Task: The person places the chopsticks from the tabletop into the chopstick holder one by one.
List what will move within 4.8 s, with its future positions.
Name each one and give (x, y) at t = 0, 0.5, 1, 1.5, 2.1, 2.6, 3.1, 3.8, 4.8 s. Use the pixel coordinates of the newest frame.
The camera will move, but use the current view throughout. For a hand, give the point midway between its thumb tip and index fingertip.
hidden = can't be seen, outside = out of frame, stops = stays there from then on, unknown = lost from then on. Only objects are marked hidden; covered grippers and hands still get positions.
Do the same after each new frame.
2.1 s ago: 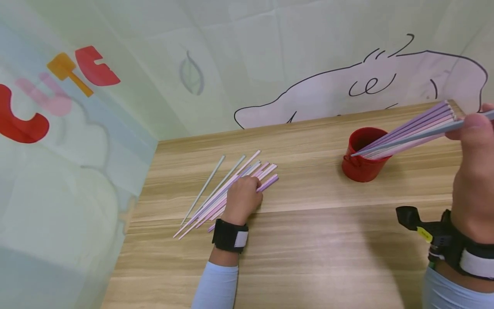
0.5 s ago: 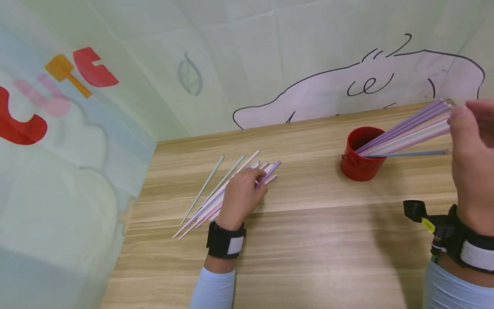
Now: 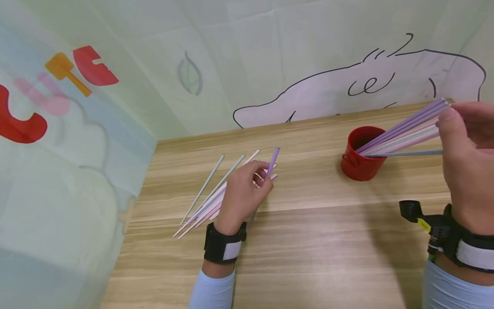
purple chopstick: (262, 191) (267, 188) (274, 178) (281, 178) (286, 176) (295, 178) (304, 172) (372, 135) (411, 122)
left hand: (261, 172) (263, 172) (267, 170) (269, 172) (271, 171) (279, 177) (281, 176) (274, 171) (273, 171)
right hand: (438, 105) (420, 110) (406, 115) (357, 134) (298, 172) (293, 184) (298, 178) (356, 147) (390, 128)

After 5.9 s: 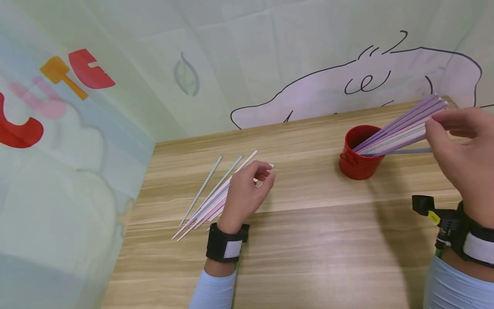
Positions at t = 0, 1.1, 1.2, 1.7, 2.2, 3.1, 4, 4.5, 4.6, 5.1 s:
pink chopstick: (240, 203) (240, 203) (240, 203) (244, 201) (244, 202) (249, 196) (258, 186) (265, 183) (266, 182) (277, 179)
left hand: (264, 172) (254, 182) (254, 182) (254, 184) (252, 187) (256, 182) (264, 175) (271, 175) (272, 175) (280, 178)
right hand: (421, 117) (420, 112) (415, 114) (376, 128) (352, 138) (326, 151) (316, 157) (307, 161) (304, 163) (292, 175)

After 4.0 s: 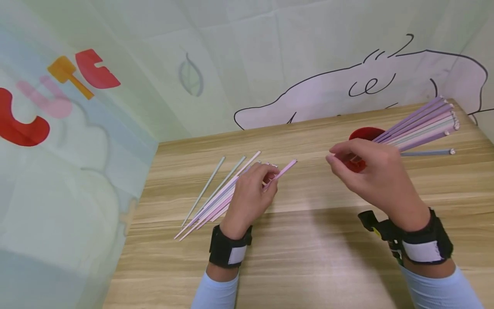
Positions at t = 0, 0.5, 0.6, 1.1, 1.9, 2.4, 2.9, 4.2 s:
pink chopstick: (262, 189) (270, 187) (272, 186) (284, 184) (311, 169) (349, 154) (392, 143) (413, 135)
left hand: (267, 176) (274, 177) (275, 177) (283, 180) (280, 177) (276, 175) (268, 172) (259, 176)
right hand: (320, 160) (310, 164) (308, 165) (296, 177) (326, 156) (368, 137) (413, 124) (432, 109)

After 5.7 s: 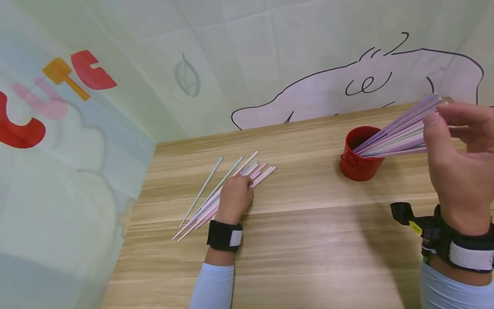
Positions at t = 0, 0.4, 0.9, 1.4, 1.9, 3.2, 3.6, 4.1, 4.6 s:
pale pink chopstick: (244, 194) (242, 193) (246, 189) (252, 184) (256, 181) (286, 180) (293, 179) (300, 174) (342, 156)
left hand: (241, 184) (240, 186) (243, 180) (249, 176) (253, 174) (278, 179) (283, 181) (284, 181) (278, 178)
right hand: (424, 112) (426, 113) (422, 114) (409, 116) (397, 118) (325, 154) (312, 164) (315, 159) (365, 133)

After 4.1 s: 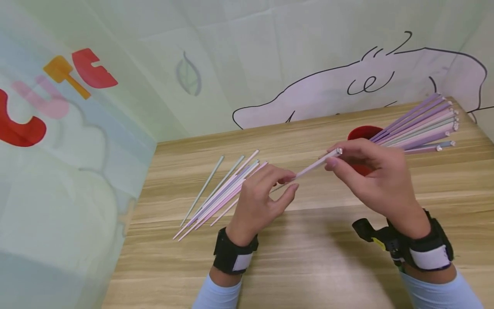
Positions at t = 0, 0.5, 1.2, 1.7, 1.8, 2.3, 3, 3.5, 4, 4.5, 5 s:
pale pink chopstick: (302, 173) (345, 156) (389, 142) (414, 135) (418, 133) (424, 132) hidden hidden hidden hidden hidden
pale pink chopstick: (240, 198) (240, 198) (240, 198) (240, 198) (240, 198) (240, 198) (240, 198) (245, 197) (248, 198) (251, 193) (256, 187)
left hand: (286, 181) (279, 178) (264, 170) (260, 170) (260, 171) (256, 176) (248, 183) (245, 188) (245, 188) (248, 185) (254, 178)
right hand: (317, 158) (368, 133) (419, 121) (447, 114) (455, 113) (458, 107) (415, 114) (425, 114) (417, 117) (402, 120) (396, 121)

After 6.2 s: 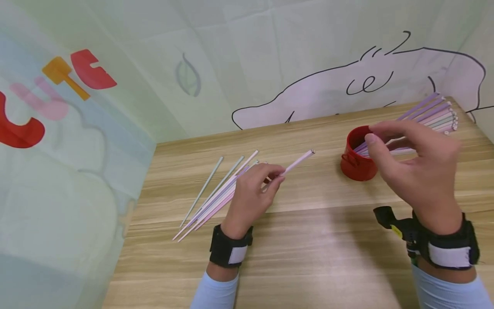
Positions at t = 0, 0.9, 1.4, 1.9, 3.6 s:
pale pink chopstick: (276, 179) (305, 179) (315, 174) (400, 136) hidden
pink chopstick: (233, 195) (233, 195) (233, 195) (233, 195) (253, 186)
left hand: (275, 175) (295, 184) (290, 181) (245, 170) (259, 174)
right hand: (361, 134) (319, 167) (329, 160) (417, 116) unknown

